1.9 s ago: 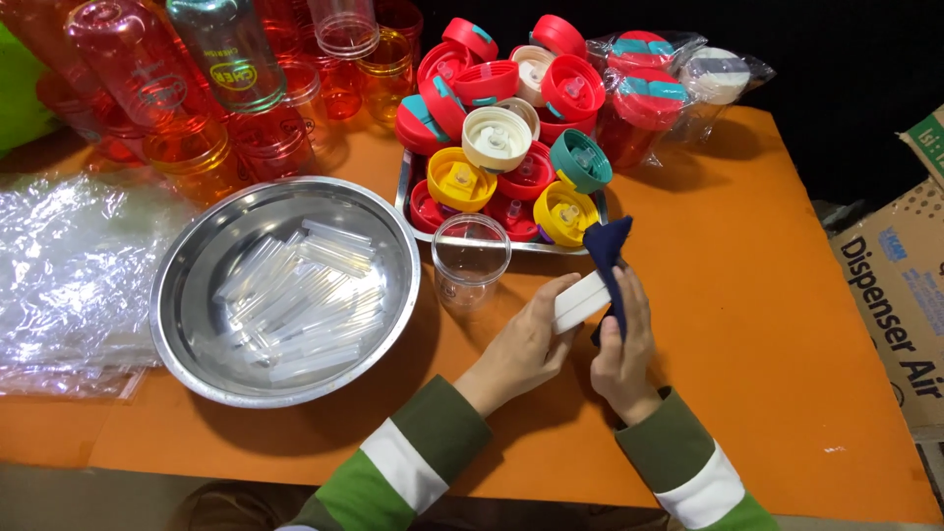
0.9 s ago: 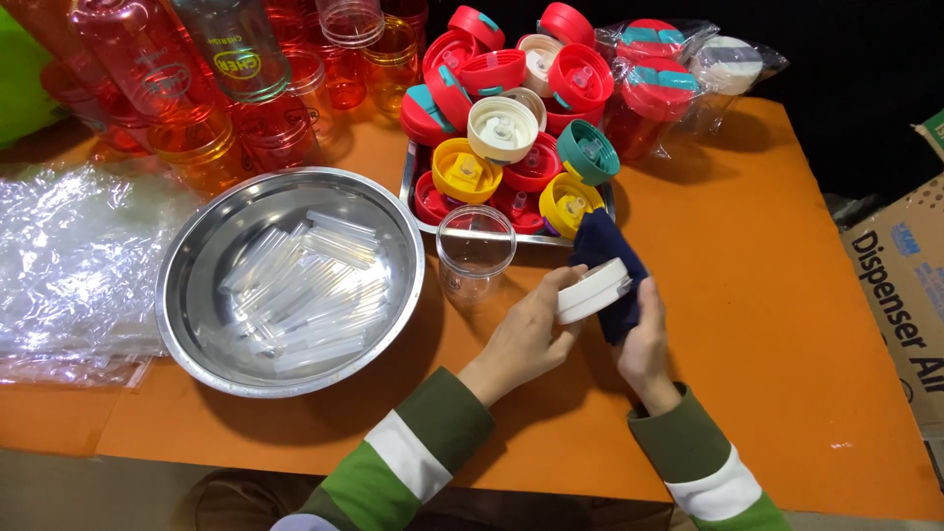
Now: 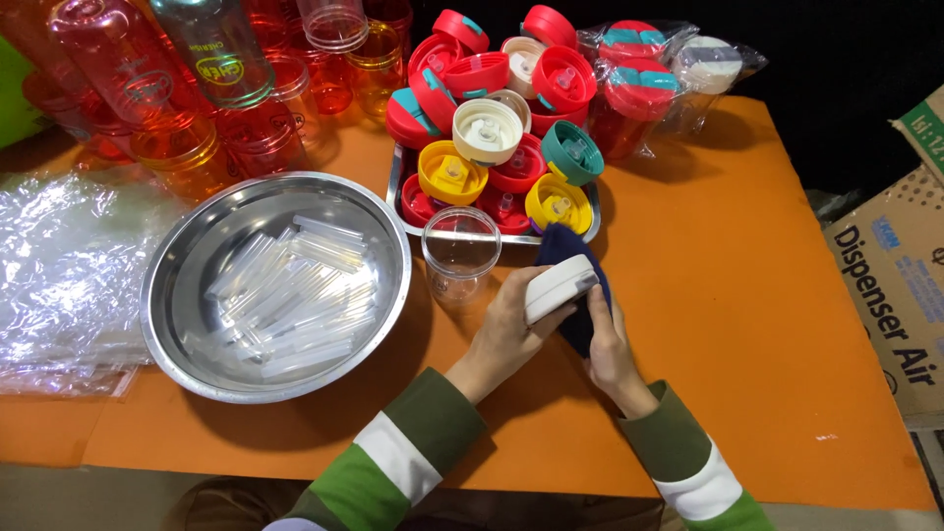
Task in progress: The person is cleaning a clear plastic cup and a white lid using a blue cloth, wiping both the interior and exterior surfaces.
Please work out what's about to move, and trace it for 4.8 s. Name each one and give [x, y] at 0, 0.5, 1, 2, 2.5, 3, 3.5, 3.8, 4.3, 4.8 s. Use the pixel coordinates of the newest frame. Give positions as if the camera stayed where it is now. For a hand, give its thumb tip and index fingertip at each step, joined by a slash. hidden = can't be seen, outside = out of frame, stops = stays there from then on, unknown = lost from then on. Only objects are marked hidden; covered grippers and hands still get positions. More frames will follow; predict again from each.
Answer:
white lid: [561, 288] [590, 289] [570, 303] [569, 305] [575, 286] [556, 300] [572, 278] [571, 282] [570, 289] hidden
dark blue cloth: [575, 273] [610, 261] [585, 263] [573, 260] [597, 262] [574, 270] [597, 265] [555, 281] [585, 267] [560, 268]
left hand: [570, 308]/[549, 269] [573, 321]/[576, 271] [573, 319]/[571, 279] [570, 321]/[570, 282] [562, 312]/[552, 256] [568, 318]/[562, 269] [562, 302]/[539, 270] [548, 326]/[546, 265] [557, 314]/[550, 260] [545, 321]/[548, 272]
right hand: [597, 295]/[584, 268] [558, 322]/[612, 256] [589, 314]/[581, 270] [600, 303]/[579, 264] [573, 304]/[609, 249] [574, 309]/[567, 271] [620, 284]/[609, 249] [540, 330]/[525, 294] [619, 296]/[603, 272] [565, 314]/[545, 279]

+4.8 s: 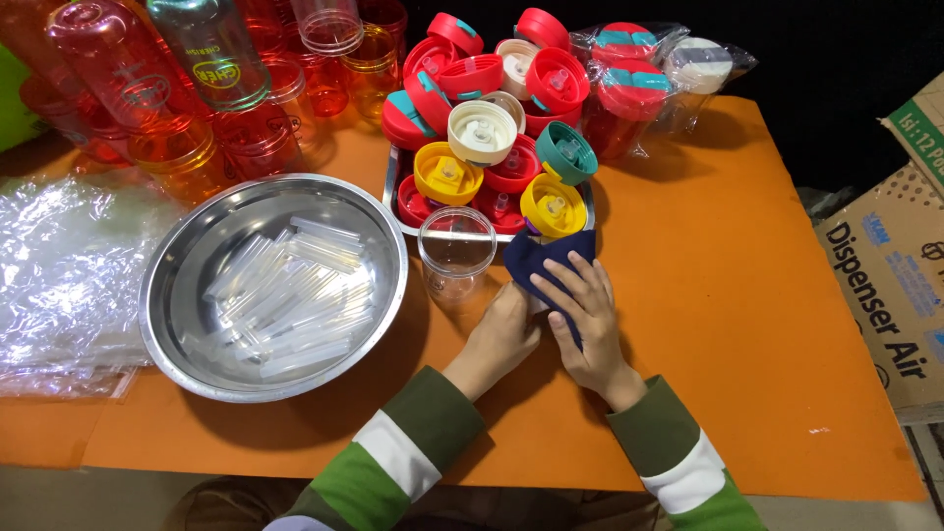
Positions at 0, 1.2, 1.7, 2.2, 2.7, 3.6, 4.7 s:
white lid: hidden [561, 290] [586, 280] [547, 296] [567, 280] [552, 289] [571, 299]
dark blue cloth: [547, 267] [570, 301] [605, 262] [566, 262] [578, 295] [575, 299] [585, 328]
left hand: [535, 321]/[537, 271] [547, 312]/[550, 274] [566, 314]/[564, 273] [548, 316]/[545, 267] [560, 310]/[546, 272] [559, 308]/[536, 262] [554, 330]/[555, 258]
right hand: [553, 311]/[533, 278] [607, 286]/[563, 265] [561, 302]/[603, 253] [560, 311]/[554, 271] [612, 283]/[583, 263] [598, 277]/[560, 268] [610, 264]/[574, 269]

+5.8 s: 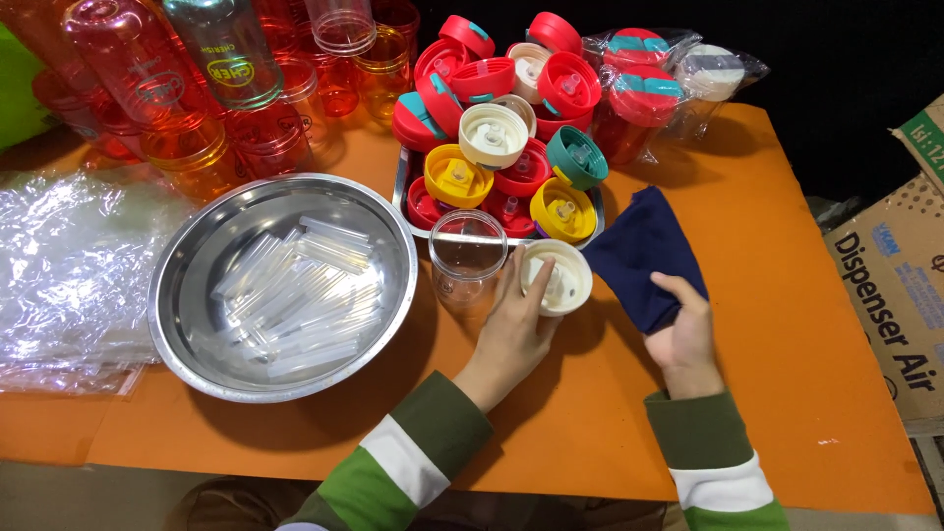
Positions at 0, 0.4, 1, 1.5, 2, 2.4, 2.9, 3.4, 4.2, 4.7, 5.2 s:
white lid: [558, 277] [564, 297] hidden hidden hidden hidden hidden [540, 273] [540, 273] [540, 273] [557, 296]
dark blue cloth: [646, 258] [625, 265] [548, 282] [546, 287] [549, 294] [573, 296] [566, 303] [584, 311] [589, 312] [580, 300] [641, 276]
left hand: [558, 316]/[553, 259] [567, 339]/[563, 271] [537, 287]/[545, 259] [558, 295]/[550, 260] [568, 313]/[573, 276] [558, 295]/[555, 258] [553, 287]/[565, 270] [575, 307]/[576, 293] [563, 316]/[582, 308] [570, 305]/[552, 280] [587, 326]/[555, 259]
right hand: [652, 264]/[660, 232] [645, 274]/[650, 255] [633, 338]/[609, 255] [573, 302]/[586, 279] [562, 318]/[562, 292] [583, 307]/[578, 297] [594, 303]/[606, 259] [590, 316]/[595, 285] [624, 304]/[615, 315] [653, 261]/[602, 250] [631, 272]/[652, 271]

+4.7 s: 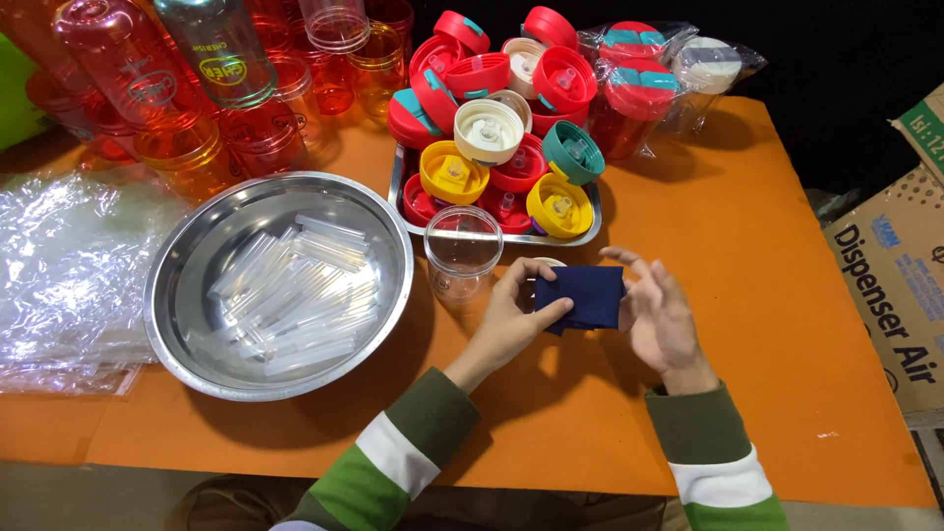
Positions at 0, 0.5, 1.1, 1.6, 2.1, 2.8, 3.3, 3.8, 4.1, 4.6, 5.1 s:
white lid: [547, 264] [555, 295] [566, 284] [563, 275] [560, 274] [568, 269] [561, 270] [563, 271] [565, 273] [571, 274] [574, 279]
dark blue cloth: [580, 298] [641, 273] [630, 277] [586, 310] [565, 313] [566, 312] [561, 323] [558, 320] [565, 313] [574, 320] [590, 312]
left hand: [570, 304]/[551, 278] [587, 325]/[555, 257] [585, 321]/[539, 237] [574, 315]/[542, 247] [553, 303]/[540, 267] [563, 306]/[549, 267] [554, 301]/[541, 263] [549, 297]/[541, 256] [559, 306]/[540, 257] [563, 317]/[550, 247] [574, 325]/[558, 238]
right hand: [653, 259]/[602, 248] [631, 270]/[653, 269] [620, 277]/[626, 257] [585, 320]/[576, 295] [578, 328]/[553, 304] [572, 320]/[564, 308] [555, 329]/[548, 302] [552, 326]/[542, 301] [563, 322]/[555, 296] [572, 326]/[556, 305] [599, 330]/[568, 302]

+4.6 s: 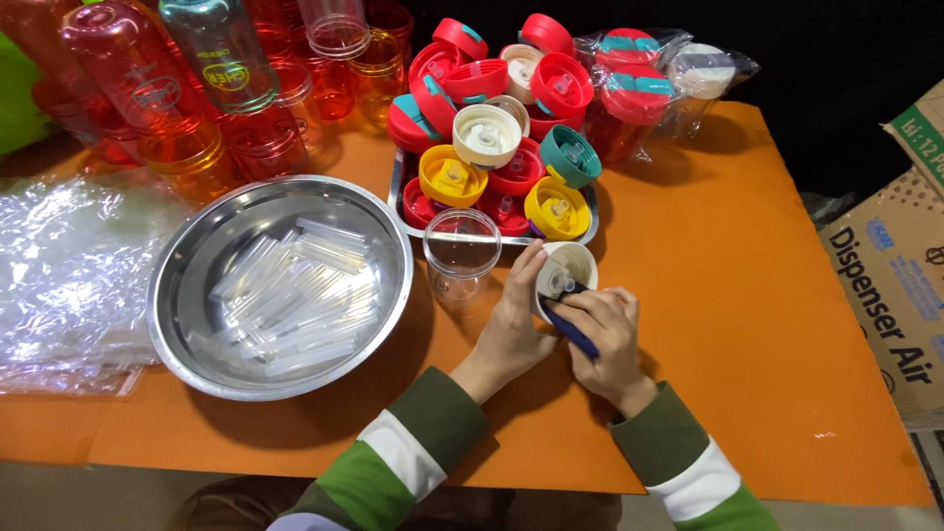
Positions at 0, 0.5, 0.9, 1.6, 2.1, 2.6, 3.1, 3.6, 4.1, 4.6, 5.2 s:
left hand: [558, 320]/[545, 251] [569, 327]/[553, 242] [566, 333]/[549, 249] [545, 278]/[554, 259] [543, 275]/[555, 258] [532, 257]/[555, 262] [539, 268]/[548, 273] [544, 273]/[562, 263] [552, 276]/[564, 260] [546, 275]/[556, 259] [543, 275]/[552, 260]
right hand: [567, 329]/[552, 309] [593, 333]/[563, 305] [572, 335]/[559, 305] [564, 334]/[551, 303] [553, 344]/[545, 317] [560, 335]/[549, 309] [569, 331]/[562, 305] [565, 329]/[556, 303] [575, 327]/[554, 304] stops

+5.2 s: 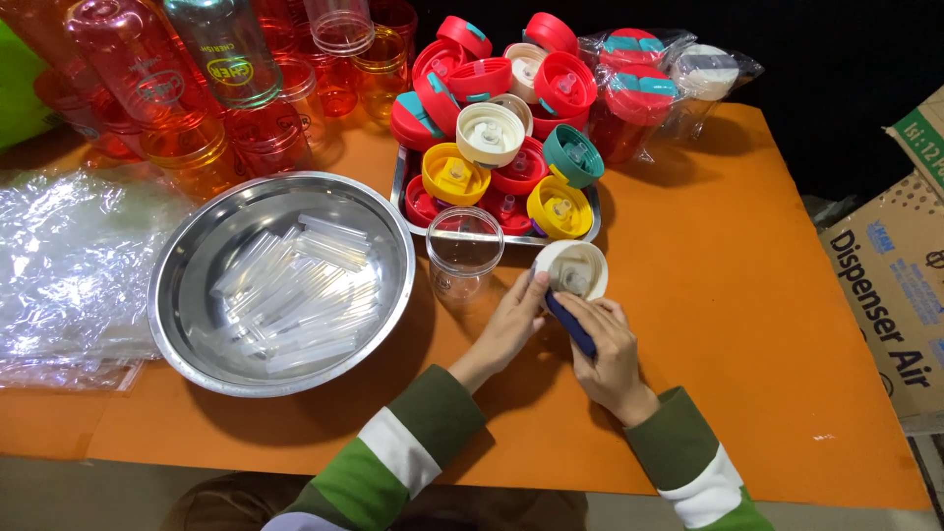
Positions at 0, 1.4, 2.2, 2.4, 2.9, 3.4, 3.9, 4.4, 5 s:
white lid: [571, 274] [563, 277] [554, 279] [553, 281] [570, 272] stops
left hand: [544, 271]/[553, 257] [519, 256]/[559, 262] [534, 242]/[550, 254] [528, 241]/[547, 255] [550, 274]/[550, 254] [541, 273]/[545, 250] [543, 270]/[545, 242] [538, 265]/[542, 239] [552, 276]/[551, 246]
right hand: [574, 328]/[553, 298] [584, 332]/[550, 307] [588, 329]/[555, 298] [556, 347]/[537, 302] [570, 324]/[556, 295] [570, 342]/[547, 299] [587, 322]/[565, 288] [577, 321]/[565, 295] [565, 330]/[562, 301]

